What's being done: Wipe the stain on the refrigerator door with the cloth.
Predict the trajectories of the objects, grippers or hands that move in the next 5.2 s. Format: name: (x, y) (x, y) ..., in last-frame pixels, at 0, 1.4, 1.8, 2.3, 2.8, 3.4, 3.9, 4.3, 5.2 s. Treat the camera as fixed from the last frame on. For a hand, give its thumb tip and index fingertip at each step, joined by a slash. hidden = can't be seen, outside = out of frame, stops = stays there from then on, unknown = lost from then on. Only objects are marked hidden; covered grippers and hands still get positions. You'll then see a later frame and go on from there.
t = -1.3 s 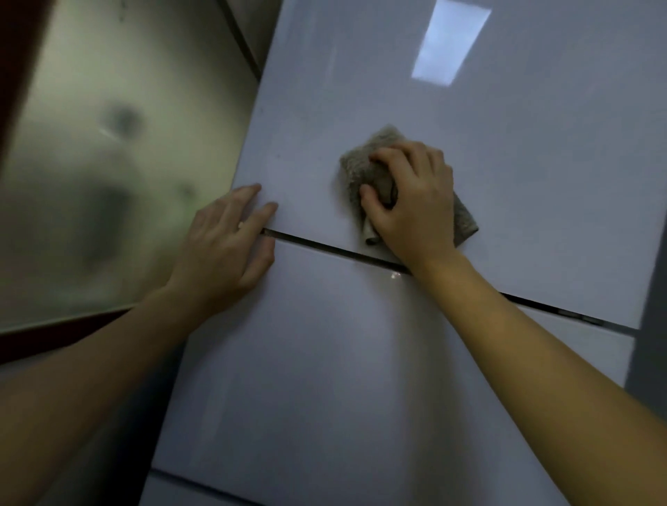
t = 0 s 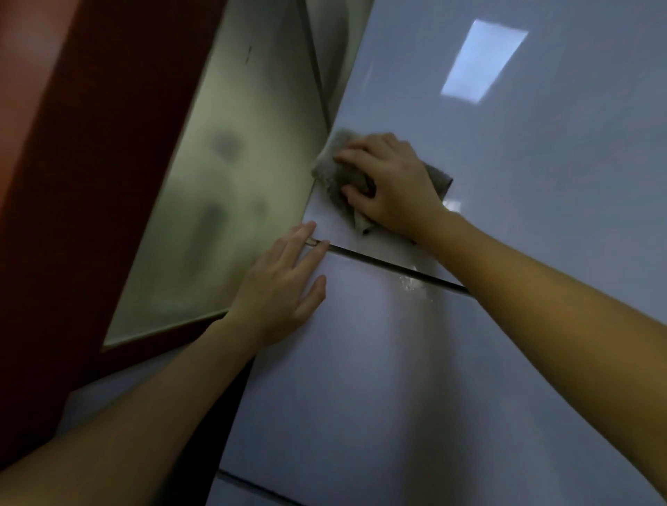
gray cleaning cloth: (370, 183) (463, 280) (493, 179) outside outside outside outside outside outside
left hand: (322, 273)/(320, 241) (360, 261)/(359, 227) (402, 180)/(395, 155) outside outside outside outside outside outside
right hand: (347, 190)/(343, 154) (447, 284)/(443, 249) (483, 174)/(482, 148) outside outside outside outside outside outside

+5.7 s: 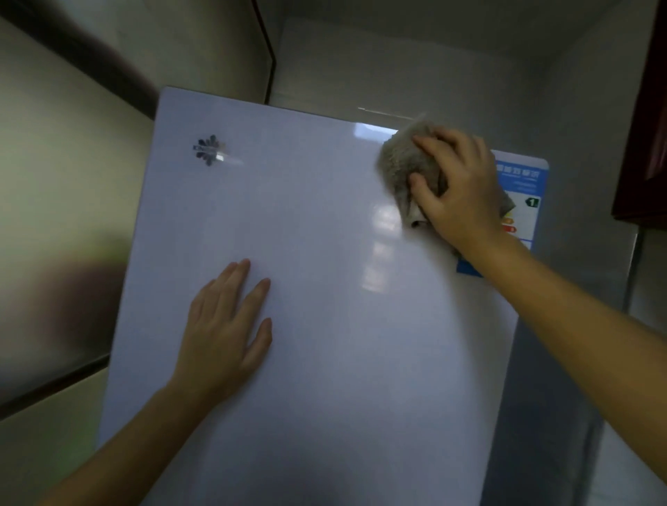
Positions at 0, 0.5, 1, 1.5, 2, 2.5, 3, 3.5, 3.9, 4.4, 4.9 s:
gray cleaning cloth: (429, 175) (425, 402) (446, 422) (450, 308) (351, 302) (270, 378) (221, 380) (216, 277) (191, 441) (241, 373) (267, 456)
left hand: (264, 316)/(258, 280) (303, 372)/(297, 330) (304, 375)/(297, 330) (299, 372)/(293, 332) (210, 398)/(203, 357) (171, 396)/(169, 363) (164, 405)/(162, 367) (163, 407)/(159, 367) (129, 443)/(128, 403) (132, 452)/(135, 410) (159, 433)/(164, 394)
right hand: (414, 173)/(422, 135) (412, 414)/(397, 391) (428, 431)/(414, 405) (430, 314)/(436, 281) (334, 307)/(334, 276) (254, 386)/(246, 362) (200, 388)/(193, 368) (200, 284)/(199, 254) (174, 448)/(161, 437) (228, 378)/(233, 352) (255, 461)/(253, 434)

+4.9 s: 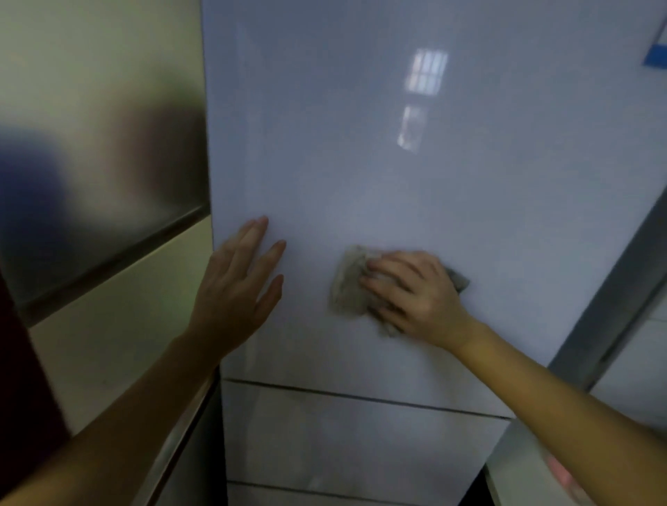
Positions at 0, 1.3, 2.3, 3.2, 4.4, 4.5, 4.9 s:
gray cleaning cloth: (382, 288) (537, 285) (491, 359) (434, 377) (393, 306) (356, 342) (349, 293)
left hand: (279, 272)/(274, 239) (397, 271)/(391, 235) (347, 331)/(346, 301) (319, 341)/(316, 312) (284, 346)/(281, 320) (282, 349)/(279, 322) (272, 349)/(271, 324)
right hand: (371, 293)/(366, 271) (515, 291)/(524, 261) (475, 362)/(493, 342) (422, 378)/(424, 357) (378, 309)/(383, 282) (344, 347)/(340, 323) (335, 293)/(332, 266)

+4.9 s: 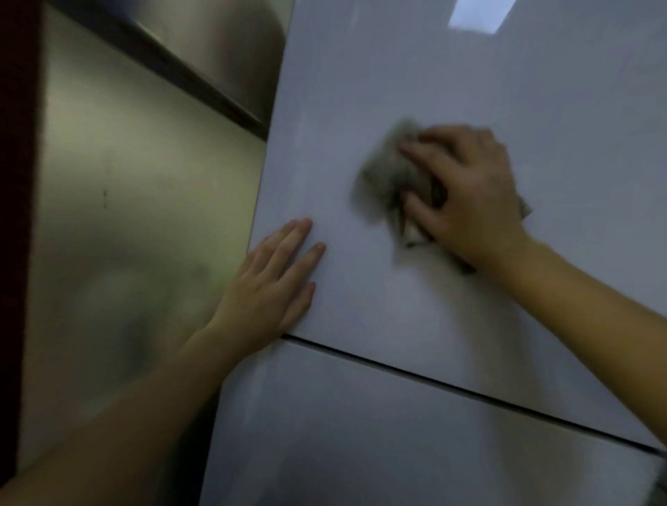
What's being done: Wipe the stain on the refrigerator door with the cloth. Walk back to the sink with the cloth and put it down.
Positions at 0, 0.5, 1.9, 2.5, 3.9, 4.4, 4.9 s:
gray cleaning cloth: (425, 188) (350, 319) (333, 322) outside hidden hidden hidden
left hand: (308, 277)/(313, 240) (281, 302)/(279, 269) (271, 291)/(271, 262) (274, 467)/(271, 470) unknown
right hand: (407, 187)/(410, 144) (336, 324)/(320, 297) (310, 325)/(292, 314) outside unknown

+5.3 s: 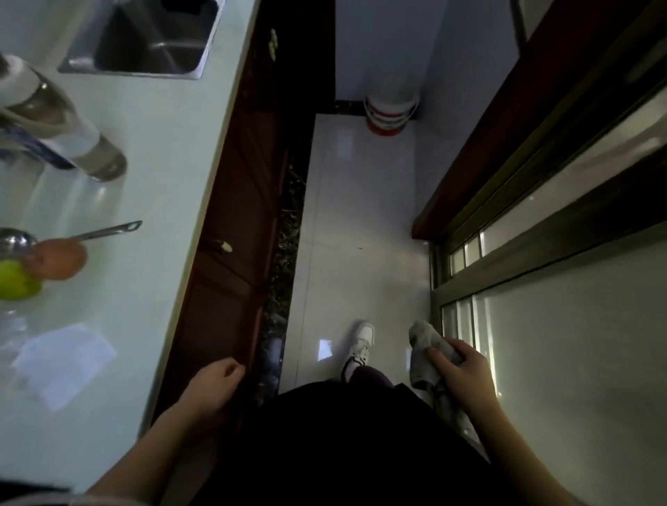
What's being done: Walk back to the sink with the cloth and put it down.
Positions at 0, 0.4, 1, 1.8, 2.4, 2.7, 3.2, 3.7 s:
gray cleaning cloth: (431, 365) (397, 201) (411, 90) outside outside outside outside outside
left hand: (244, 367)/(244, 381) (244, 288)/(246, 299) (299, 77)/(299, 87) (285, 44)/(285, 45) outside outside outside outside
right hand: (428, 353)/(434, 343) (391, 191)/(399, 182) (408, 88)/(416, 83) outside outside outside outside outside

